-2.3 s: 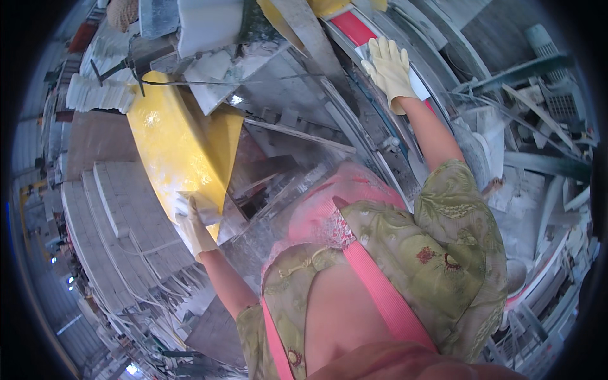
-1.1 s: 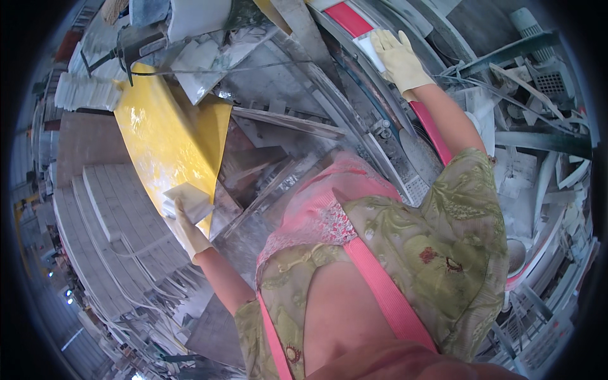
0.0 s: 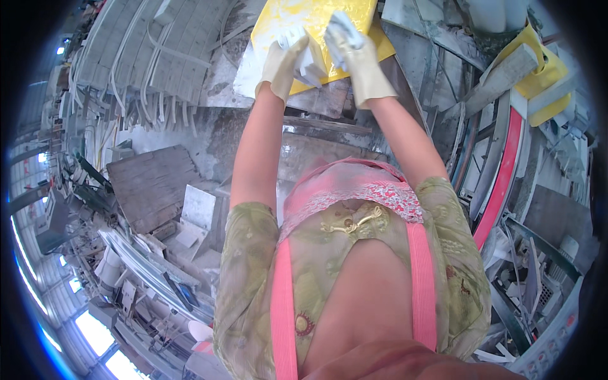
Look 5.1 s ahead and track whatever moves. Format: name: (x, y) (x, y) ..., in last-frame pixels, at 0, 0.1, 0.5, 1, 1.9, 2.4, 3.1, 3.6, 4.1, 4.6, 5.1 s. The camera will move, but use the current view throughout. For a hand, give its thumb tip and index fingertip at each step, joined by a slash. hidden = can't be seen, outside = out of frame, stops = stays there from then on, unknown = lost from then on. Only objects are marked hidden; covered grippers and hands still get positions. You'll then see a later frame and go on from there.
stack of white square tiles: (304, 57) (305, 59) (303, 50) (312, 53) (298, 52) (312, 51) (305, 58) (298, 48) (309, 50) (304, 57) (289, 62)
white square tile: (342, 36) (326, 37) hidden hidden hidden hidden hidden hidden hidden hidden hidden
white square tile: (519, 103) (519, 103) (519, 103) (515, 103) (505, 165) (435, 75) (328, 52) hidden hidden hidden hidden
left hand: (306, 36)/(296, 40) (307, 42)/(287, 43) (324, 47)/(280, 33) (329, 47)/(279, 37) (318, 45)/(278, 34) (327, 47)/(279, 39) (315, 33)/(290, 39) (305, 55)/(286, 43) (331, 42)/(288, 49) (317, 50)/(291, 51) (277, 54)/(290, 56)
right hand: (327, 29)/(331, 24) (305, 41)/(318, 29) (324, 73)/(330, 47) (504, 92)/(517, 89) (497, 177)/(506, 159) (448, 80)/(441, 75) (331, 80)/(327, 71) (303, 81)/(299, 91) (300, 95)/(296, 100) (353, 69)/(338, 70) (331, 46)/(337, 29)

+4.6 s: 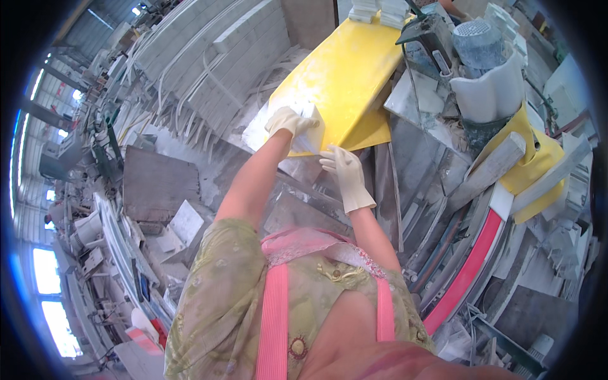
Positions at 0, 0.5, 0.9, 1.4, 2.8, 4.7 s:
stack of white square tiles: (304, 128) (292, 130) (292, 116) (366, 33) (396, 30) (383, 28)
left hand: (315, 125)/(296, 120) (281, 120)/(294, 124) (279, 103)/(289, 108) (363, 23)/(372, 30) (399, 32)/(405, 26) (290, 120)/(285, 128)
right hand: (337, 148)/(327, 147) (329, 124)/(339, 110) (326, 129)/(334, 117) (328, 122)/(336, 107) (323, 117)/(333, 102) (325, 111)/(334, 98)

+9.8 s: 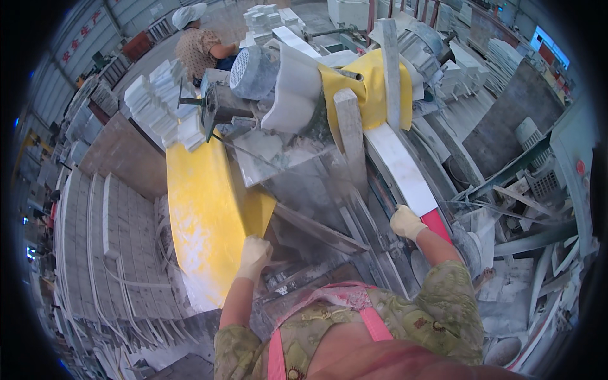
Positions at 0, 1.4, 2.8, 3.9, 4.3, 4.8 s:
right hand: (396, 222)/(394, 217) (409, 216)/(423, 195) (408, 222)/(429, 199) (412, 233)/(434, 205) unknown

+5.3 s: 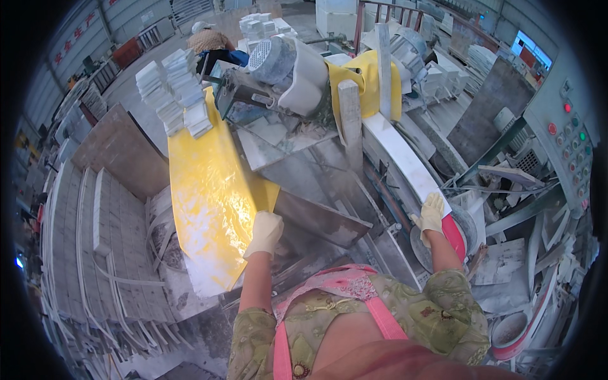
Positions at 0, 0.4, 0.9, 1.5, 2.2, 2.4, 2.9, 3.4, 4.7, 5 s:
white square tile: (435, 207) (435, 207) (435, 207) (435, 207) (458, 210) (463, 205) (474, 208) (466, 196) (208, 265) (206, 262)
left hand: (280, 222)/(274, 226) (279, 223)/(273, 226) (279, 223)/(273, 226) (278, 223)/(273, 226) (274, 226)/(268, 229) (271, 227)/(266, 230) (268, 223)/(261, 225) (265, 223)/(260, 223) (211, 247)/(208, 254) (211, 248)/(199, 250)

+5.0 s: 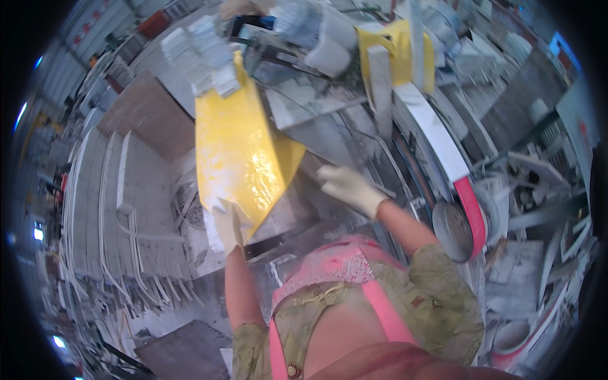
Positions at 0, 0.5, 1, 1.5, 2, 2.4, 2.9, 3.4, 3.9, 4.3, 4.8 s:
white square tile: (224, 217) (220, 216) (221, 217) (224, 217) (224, 220) (231, 214) (226, 204) (225, 216) (224, 216) (219, 221) (225, 213)
white square tile: (455, 169) (455, 169) (450, 155) (445, 156) (435, 130) (284, 166) (238, 206) hidden hidden hidden hidden
white square tile: hidden hidden hidden hidden hidden hidden hidden hidden (410, 98) (406, 99) (426, 126)
left hand: (230, 203)/(219, 205) (217, 204)/(210, 202) (216, 209)/(211, 204) (220, 211)/(211, 204) (227, 206)/(223, 210) (238, 211)/(233, 207) (234, 194)/(232, 205) (224, 200)/(212, 202) (222, 208)/(209, 211) (217, 212)/(202, 214) (223, 201)/(211, 204)
right hand: (331, 190)/(326, 178) (448, 190)/(453, 161) (444, 167)/(445, 155) (441, 172)/(438, 147) (439, 141)/(443, 132) (291, 152)/(292, 157) (251, 217)/(242, 197) (383, 145)/(380, 137) (401, 109)/(408, 97) (394, 109)/(402, 93) (414, 137)/(421, 120)

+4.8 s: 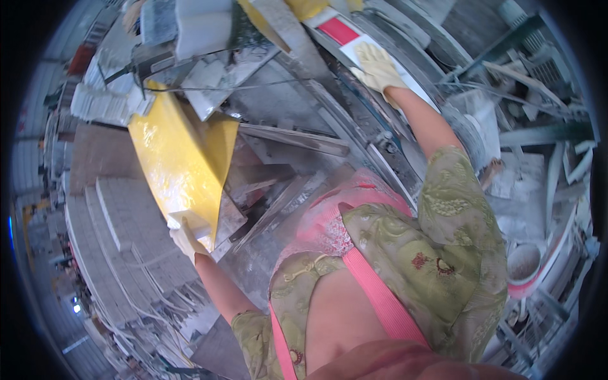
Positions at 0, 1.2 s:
white square tile: (421, 100) (399, 86)
right hand: (353, 69)/(357, 47) (405, 100)/(394, 75)

